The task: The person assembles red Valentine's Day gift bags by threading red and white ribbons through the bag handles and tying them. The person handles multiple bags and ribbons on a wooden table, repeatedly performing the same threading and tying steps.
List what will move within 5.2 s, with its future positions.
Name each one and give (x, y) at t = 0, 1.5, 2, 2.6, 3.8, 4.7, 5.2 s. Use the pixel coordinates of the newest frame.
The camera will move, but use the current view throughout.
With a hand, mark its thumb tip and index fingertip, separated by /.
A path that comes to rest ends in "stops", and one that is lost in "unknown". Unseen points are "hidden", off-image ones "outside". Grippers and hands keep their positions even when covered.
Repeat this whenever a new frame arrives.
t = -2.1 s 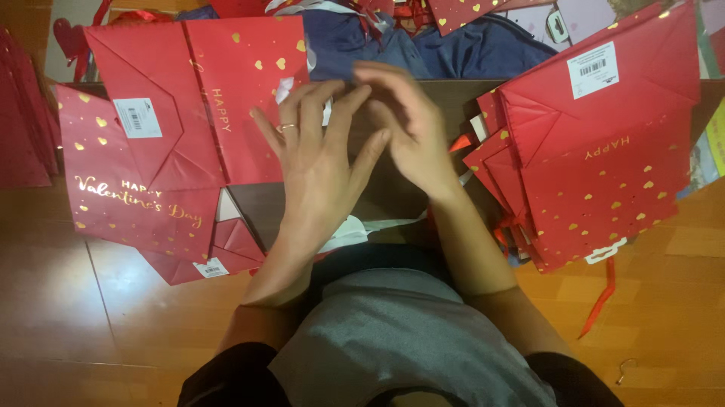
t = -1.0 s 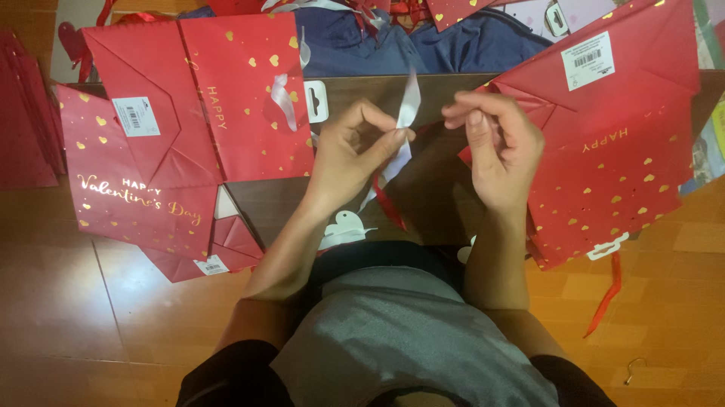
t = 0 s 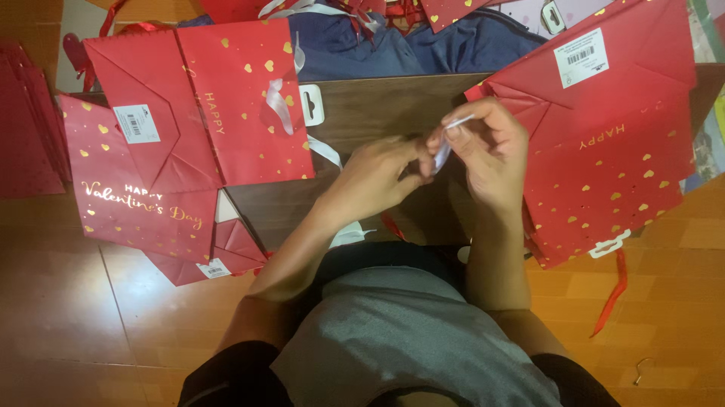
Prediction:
white satin ribbon: (443, 149) (509, 192) (505, 198) (524, 219) (485, 148) (438, 175) (439, 183)
red Valentine's gift bag: (598, 131) (598, 131) (607, 152) (583, 139) (382, 102) (354, 91) (334, 73)
red Valentine's gift bag: hidden hidden hidden (631, 209) (431, 193) (417, 182) (417, 182)
left hand: (424, 180)/(424, 169) (504, 127)/(505, 52) (504, 125)/(508, 63) (471, 123)/(456, 75) (460, 161)/(481, 103) (415, 149)/(408, 79) (403, 76)/(405, 57)
right hand: (455, 128)/(454, 123) (532, 121)/(542, 117) (519, 122)/(529, 119) (533, 170)/(540, 166) (521, 103)/(523, 98) (465, 76)/(468, 69) (446, 84)/(455, 79)

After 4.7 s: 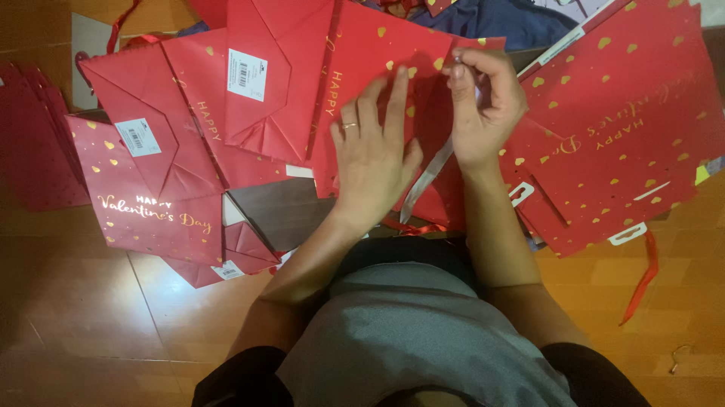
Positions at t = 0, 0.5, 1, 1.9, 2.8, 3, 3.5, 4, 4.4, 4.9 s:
white satin ribbon: (431, 172) (430, 180) (432, 176) (435, 178) (397, 107) (397, 102) (401, 108) (400, 69) (483, 12) outside
red Valentine's gift bag: (346, 90) (323, 74) (320, 74) (328, 62) (324, 74) (321, 71) (322, 77) (321, 76) (322, 74) (315, 68)
left hand: (412, 145)/(398, 74) (393, 71)/(393, 52) (405, 80)/(400, 62) (410, 94)/(403, 92) (396, 56)/(395, 35) (396, 50)/(400, 33) (407, 59)/(398, 56) (367, 35)/(387, 25) (439, 98)/(411, 21) (402, 114)/(391, 70)
right hand: (457, 65)/(460, 58) (438, 75)/(447, 70) (423, 99)/(430, 90) (421, 107)/(428, 63) (417, 91)/(440, 35) (417, 92)/(434, 33) (439, 70)/(422, 41) (475, 31)/(472, 34) (538, 32)/(544, 13) (455, 90)/(453, 63)

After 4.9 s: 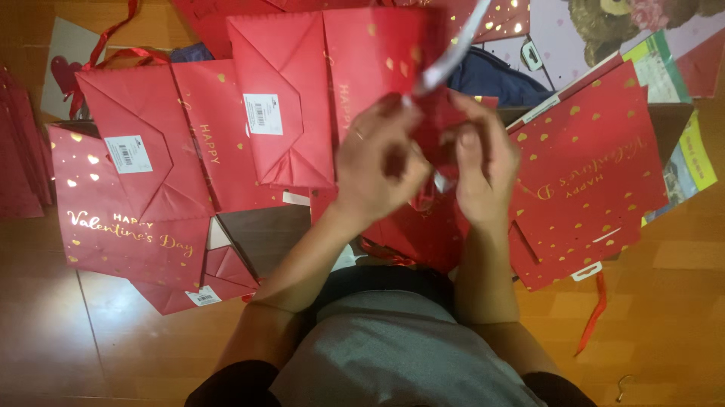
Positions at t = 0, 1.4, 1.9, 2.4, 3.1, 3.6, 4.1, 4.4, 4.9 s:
white satin ribbon: (453, 53) (466, 78) (463, 77) (460, 70) (458, 68) (461, 69) (470, 60) (462, 66) (465, 67)
red Valentine's gift bag: (338, 99) (347, 68) (347, 65) (347, 64) (344, 71) (347, 69) (345, 72) stops
red satin ribbon: (387, 254) hidden hidden hidden (377, 240) (429, 167) (418, 190) (415, 194) (417, 201)
left hand: (414, 148)/(412, 109) (425, 153)/(421, 96) (411, 131)/(406, 96) (399, 116)/(398, 94) (396, 114)/(394, 92) (398, 117)/(396, 95) (395, 113)/(398, 95) (390, 113)/(394, 92) (383, 110)/(390, 84)
right hand: (467, 132)/(462, 107) (367, 272)/(356, 244) (376, 254)/(374, 245) (369, 260)/(371, 251) (383, 256)/(382, 247) (482, 154)/(488, 130) (450, 102)/(447, 78) (434, 105)/(430, 89) (413, 130)/(416, 126)

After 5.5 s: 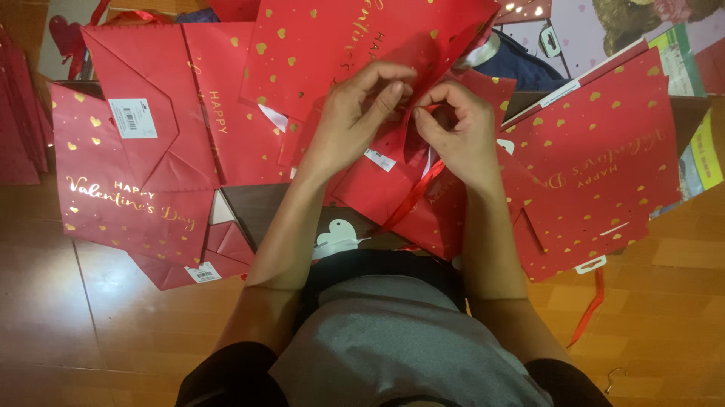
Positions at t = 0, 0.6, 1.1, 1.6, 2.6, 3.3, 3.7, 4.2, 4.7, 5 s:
white satin ribbon: (483, 52) (477, 43) (458, 39) (439, 35) (439, 33) (437, 33) (436, 35) (436, 45) (442, 54) (446, 54)
red Valentine's gift bag: (362, 51) (360, 53) (326, 67) (321, 73) (318, 73) (315, 75) (317, 78) (319, 84) (325, 86) (329, 86)
red satin ribbon: (419, 190) (417, 190) (383, 102) (387, 110) (383, 105) (369, 80) (371, 83) (375, 77) (388, 80) (406, 84)
left hand: (401, 87)/(410, 74) (404, 92)/(404, 89) (383, 58)/(382, 49) (396, 59)/(404, 42) (408, 62)/(397, 23) (388, 63)/(386, 31) (394, 69)/(386, 46) (404, 65)/(394, 51) (414, 79)/(409, 62) (421, 92)/(425, 60)
right hand: (419, 112)/(425, 111) (421, 106)/(434, 104) (427, 123)/(429, 113) (409, 105)/(417, 79) (411, 108)/(420, 74) (411, 108)/(419, 76) (410, 108)/(418, 76) (427, 92)/(417, 75) (425, 86)/(423, 75) (431, 93)/(433, 85)

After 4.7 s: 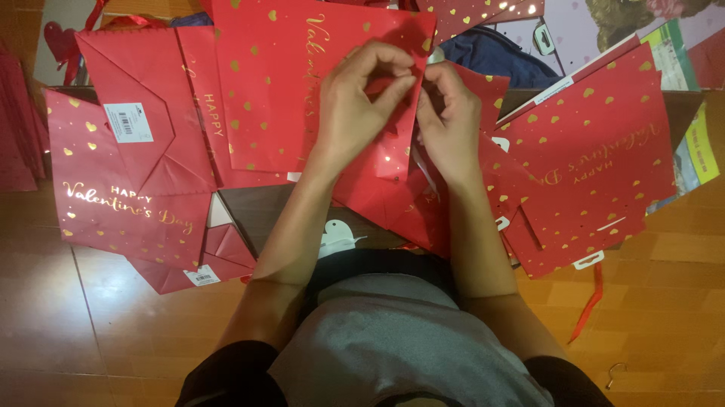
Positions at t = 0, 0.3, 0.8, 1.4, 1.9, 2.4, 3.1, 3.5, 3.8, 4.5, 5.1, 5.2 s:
white satin ribbon: (436, 54) (440, 54) (435, 57) (432, 60) (439, 52) (437, 56) (436, 57) (435, 57) (435, 57) (437, 55) (467, 55) (462, 74)
red Valentine's gift bag: (321, 88) (324, 88) (320, 85) (320, 84) (320, 84) (321, 83) (320, 83) (320, 82) (321, 82) (318, 84) (337, 88) (337, 89)
red satin ribbon: (383, 81) (401, 85) (439, 76) (410, 158) (404, 155) (401, 155) (406, 164) (405, 165) (406, 165) (387, 155) (402, 135) (405, 131)
left hand: (409, 79)/(403, 63) (416, 92)/(419, 61) (400, 83)/(402, 55) (402, 76)/(397, 51) (397, 74)/(396, 50) (394, 76)/(396, 56) (400, 80)/(401, 60) (402, 80)/(404, 60) (404, 80)/(404, 58) (393, 77)/(394, 58) (416, 109)/(429, 95) (415, 113)/(425, 97)
right hand: (420, 86)/(418, 75) (427, 93)/(428, 85) (475, 73)/(476, 68) (439, 106)/(417, 90) (419, 94)/(412, 68) (408, 97)/(405, 69) (408, 99)/(408, 82) (410, 100)/(409, 82) (410, 99)/(409, 81) (409, 97)/(405, 79) (408, 142)/(404, 129) (422, 124)/(424, 110)

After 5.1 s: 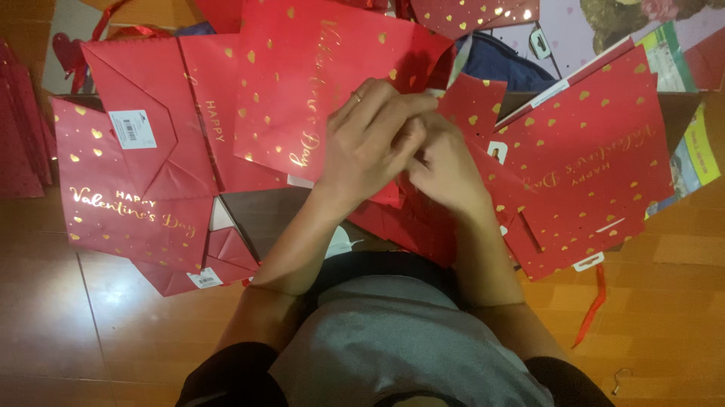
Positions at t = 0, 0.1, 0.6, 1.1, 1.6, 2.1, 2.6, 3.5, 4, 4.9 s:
white satin ribbon: (460, 59) (455, 77) (466, 59) (438, 28) (430, 67) (434, 45) (389, 44) stops
red Valentine's gift bag: (334, 93) (334, 94) (335, 94) (308, 108) (318, 106) (310, 99) (276, 118) stops
red satin ribbon: (399, 138) (401, 134) (416, 112) (395, 110) (386, 107) (376, 104) (366, 102) (366, 102) (366, 102) hidden
left hand: (411, 112)/(424, 98) (410, 116)/(420, 100) (397, 110)/(406, 96) (386, 103)/(393, 91) (407, 109)/(414, 95) (437, 157)/(447, 142) (430, 134)/(442, 118) (425, 124)/(426, 108) (418, 108)/(417, 96) (399, 102)/(413, 87)
right hand: (406, 145)/(402, 132) (419, 126)/(421, 113) (414, 134)/(454, 83) (400, 177)/(413, 102) (403, 149)/(409, 111) (418, 127)/(413, 98) (411, 128)/(397, 108) (417, 131)/(420, 100) (409, 130)/(419, 90) (376, 182)/(382, 151)

